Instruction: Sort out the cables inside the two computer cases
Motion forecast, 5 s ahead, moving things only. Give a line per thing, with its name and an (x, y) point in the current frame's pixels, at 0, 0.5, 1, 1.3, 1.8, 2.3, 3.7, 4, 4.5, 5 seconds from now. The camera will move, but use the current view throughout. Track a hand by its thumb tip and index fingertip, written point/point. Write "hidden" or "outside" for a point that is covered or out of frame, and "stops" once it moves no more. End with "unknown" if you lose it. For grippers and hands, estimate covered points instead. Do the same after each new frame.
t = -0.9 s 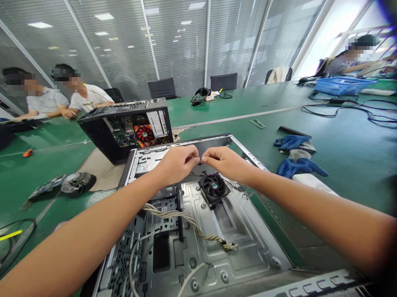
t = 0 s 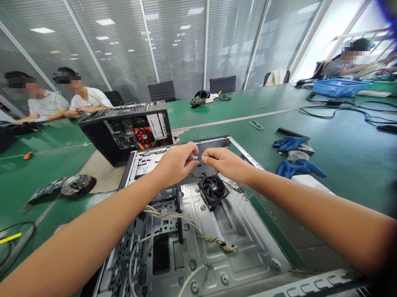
left hand: (197, 162)/(197, 159) (198, 158)/(194, 162) (196, 158)/(192, 164) (196, 160)/(194, 164) (198, 162)/(194, 165) (197, 160)/(194, 169) stops
right hand: (203, 160)/(206, 166) (204, 160)/(205, 165) (203, 162)/(204, 167) (203, 163)/(204, 167) (203, 164)/(204, 168) (203, 162)/(203, 166) (203, 164)/(203, 169) (203, 165)/(202, 170) (203, 167)/(204, 169) (202, 169)/(202, 172)

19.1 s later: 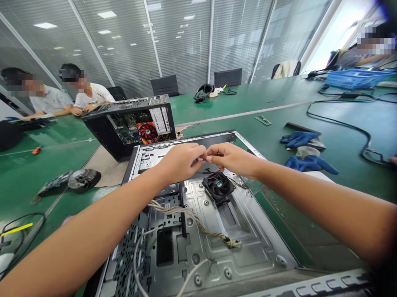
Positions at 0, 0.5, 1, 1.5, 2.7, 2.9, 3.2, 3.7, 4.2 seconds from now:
left hand: (204, 162)/(204, 162) (202, 159)/(201, 161) (202, 159)/(200, 161) (203, 161)/(201, 159) (199, 156)/(195, 160) (201, 155)/(197, 158) (200, 157)/(196, 161) (201, 157)/(199, 158) (202, 156)/(197, 161)

